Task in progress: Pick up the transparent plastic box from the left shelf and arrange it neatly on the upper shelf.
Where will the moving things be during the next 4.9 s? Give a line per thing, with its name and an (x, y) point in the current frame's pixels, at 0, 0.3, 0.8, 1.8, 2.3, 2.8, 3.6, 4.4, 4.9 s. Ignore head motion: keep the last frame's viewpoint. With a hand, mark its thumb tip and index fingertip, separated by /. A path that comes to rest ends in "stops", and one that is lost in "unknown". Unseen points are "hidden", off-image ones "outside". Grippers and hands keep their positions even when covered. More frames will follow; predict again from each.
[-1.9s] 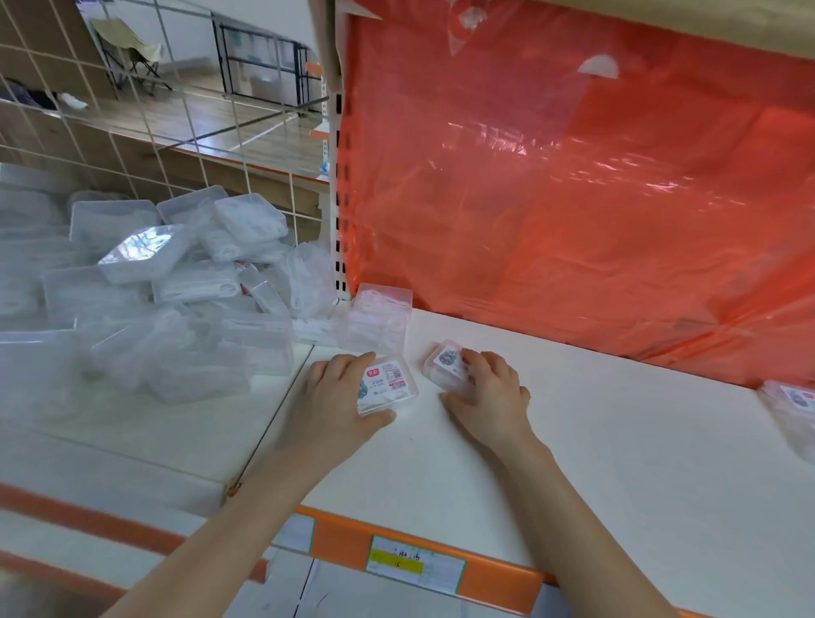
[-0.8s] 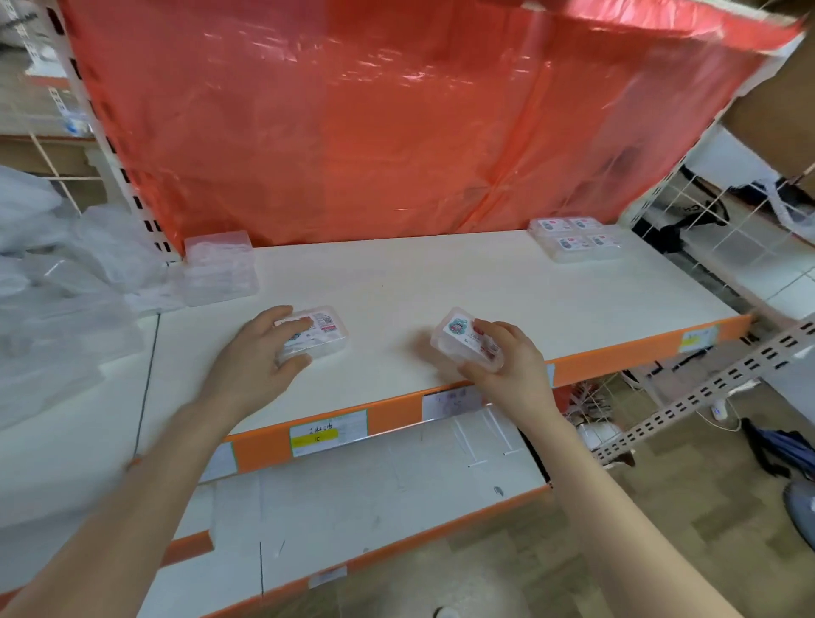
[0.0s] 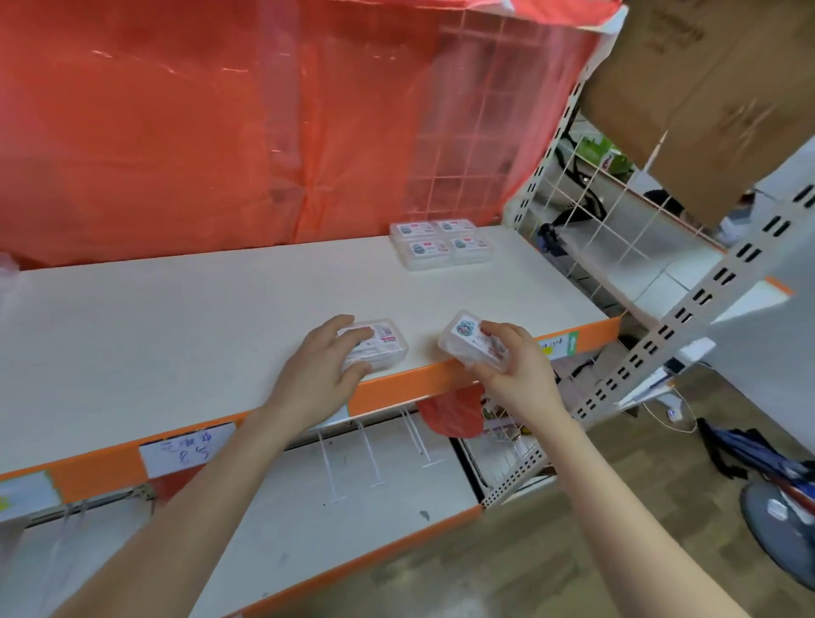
clear plastic box with label: (373, 345) (396, 323) (429, 299) (437, 289) (435, 287) (435, 286) (437, 285) (443, 274) (447, 274)
clear plastic box with label: (474, 342) (475, 316) (493, 284) (495, 274) (490, 268) stops
left hand: (366, 363)/(368, 331) (393, 333)/(394, 309) (427, 304)/(428, 278) (448, 300)/(443, 293) (448, 301)/(444, 294) (449, 303)/(443, 293) (445, 293)/(435, 258) (479, 299)/(442, 289) (488, 298)/(443, 281)
right hand: (467, 361)/(478, 325) (472, 336)/(479, 302) (497, 300)/(491, 272) (513, 281)/(489, 277) (503, 291)/(481, 280) (492, 297)/(477, 279) (495, 293)/(476, 281) (496, 294)/(476, 281) (491, 299)/(478, 278)

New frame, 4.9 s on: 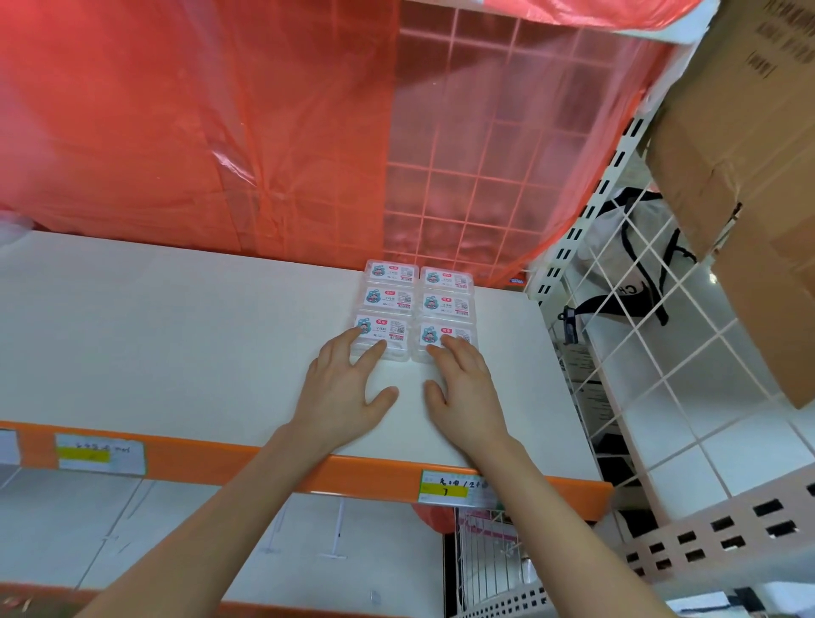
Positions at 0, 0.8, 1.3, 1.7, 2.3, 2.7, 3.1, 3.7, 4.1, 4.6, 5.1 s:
left hand: (396, 384)/(377, 342) (375, 374)/(364, 321) (24, 378)/(28, 368) outside outside outside outside outside outside outside outside
right hand: (432, 385)/(433, 352) (424, 368)/(422, 340) (88, 359)/(119, 324) outside outside outside outside outside outside outside outside

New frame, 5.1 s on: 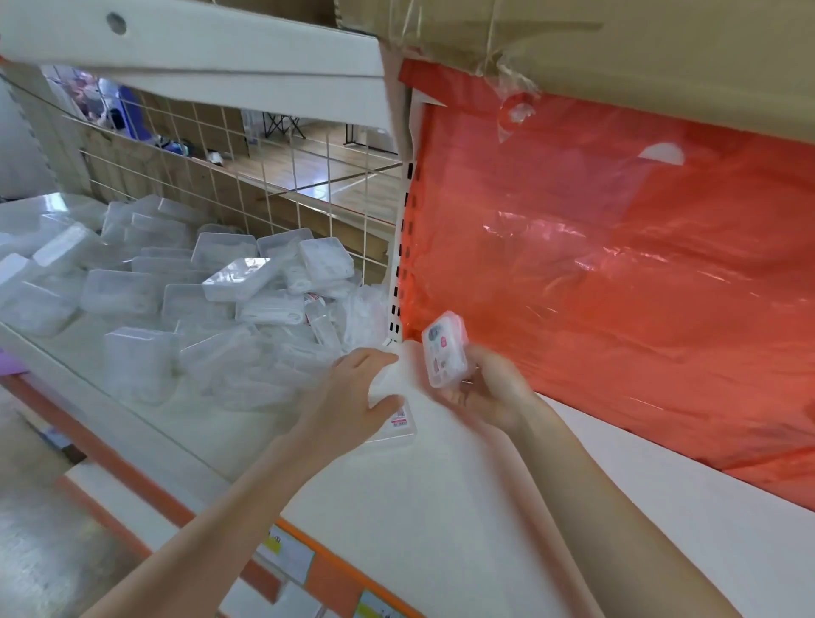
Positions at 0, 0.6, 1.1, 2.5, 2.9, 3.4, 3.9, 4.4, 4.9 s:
clear plastic box with label: (388, 423) (388, 423) hidden (386, 429) (388, 431) (499, 558) outside outside outside
clear plastic box with label: (446, 350) (433, 401) (424, 393) (452, 452) (482, 473) outside outside outside outside
left hand: (400, 389)/(397, 348) (422, 429)/(413, 352) (417, 426)/(408, 373) (400, 466)/(378, 399) (387, 458)/(375, 412) (497, 610)/(499, 526) outside outside outside
right hand: (454, 353)/(441, 348) (442, 391)/(406, 396) (428, 425)/(402, 370) (445, 482)/(451, 419) (486, 508)/(487, 449) outside/(656, 609) outside outside outside

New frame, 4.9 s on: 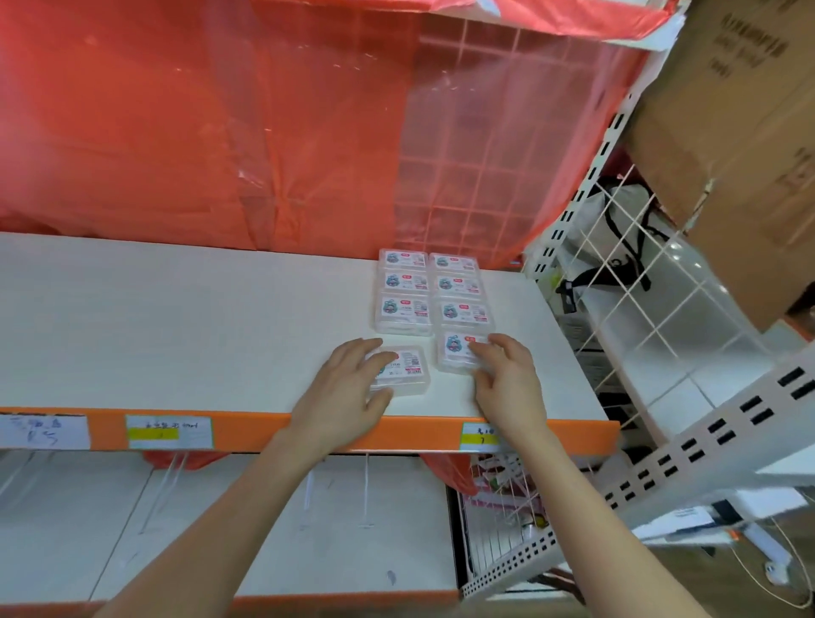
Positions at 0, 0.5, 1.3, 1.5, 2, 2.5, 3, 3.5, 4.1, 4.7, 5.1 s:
clear plastic box with label: (397, 368) (395, 363) (405, 346) stops
left hand: (390, 388)/(392, 354) (395, 403)/(397, 389) (399, 398)/(414, 342) (398, 397)/(413, 342) (396, 394)/(411, 344) (377, 373)/(379, 317) (33, 388)/(40, 373) outside outside outside outside
right hand: (487, 372)/(475, 342) (483, 373)/(469, 354) (479, 375)/(471, 352) (478, 375)/(470, 352) (478, 374)/(467, 354) (442, 351)/(438, 332) (142, 368)/(160, 359) outside outside outside outside

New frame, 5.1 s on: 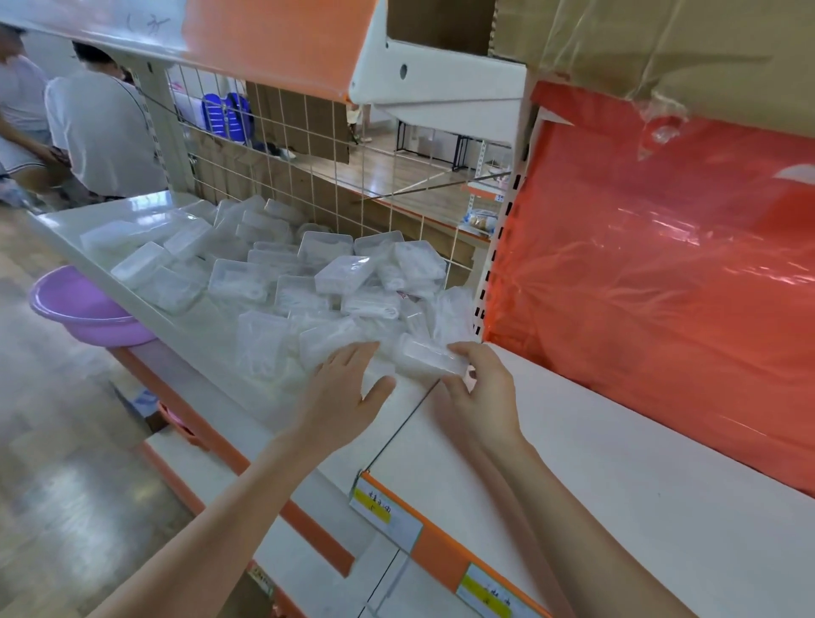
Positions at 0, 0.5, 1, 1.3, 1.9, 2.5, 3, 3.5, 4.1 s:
clear plastic box with label: (430, 358) (435, 378) (463, 413) (486, 418) hidden hidden hidden (623, 525) (642, 538)
clear plastic box with label: (362, 379) (362, 379) (362, 379) (366, 375) (427, 394) (456, 414) (518, 441) (498, 428) (500, 432)
left hand: (401, 372)/(380, 333) (431, 412)/(423, 328) (448, 437)/(465, 361) (375, 391)/(377, 335) (393, 373)/(416, 373) (440, 445)/(446, 360) (513, 469)/(512, 395) (511, 463)/(519, 397) (485, 456)/(495, 422)
right hand: (451, 375)/(445, 346) (467, 396)/(459, 366) (462, 445)/(468, 382) (489, 438)/(500, 391) (458, 382)/(448, 382) (475, 401)/(460, 389) (521, 474)/(512, 410) (606, 538)/(627, 503) (627, 569)/(655, 535)

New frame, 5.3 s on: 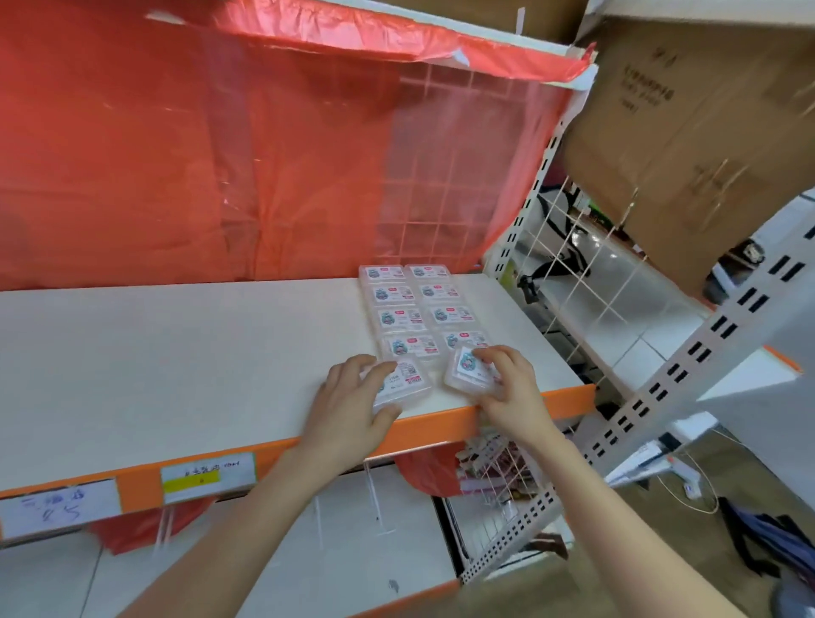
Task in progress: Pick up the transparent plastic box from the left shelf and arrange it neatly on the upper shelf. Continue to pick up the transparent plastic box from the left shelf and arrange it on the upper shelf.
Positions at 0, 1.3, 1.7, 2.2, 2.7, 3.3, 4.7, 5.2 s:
clear plastic box with label: (474, 372) (486, 378) (484, 377) (485, 378) (486, 378) (495, 382) hidden hidden
clear plastic box with label: (399, 384) (418, 387) (423, 387) (426, 386) (428, 386) (423, 387) hidden hidden
left hand: (399, 405)/(391, 362) (420, 432)/(407, 396) (425, 442)/(417, 393) (428, 450)/(422, 397) (434, 454)/(429, 383) (375, 428)/(353, 363) unknown
right hand: (483, 396)/(471, 356) (499, 387)/(483, 377) (496, 384)/(478, 375) (496, 386)/(480, 376) (497, 385)/(480, 377) (430, 384)/(426, 374) outside outside

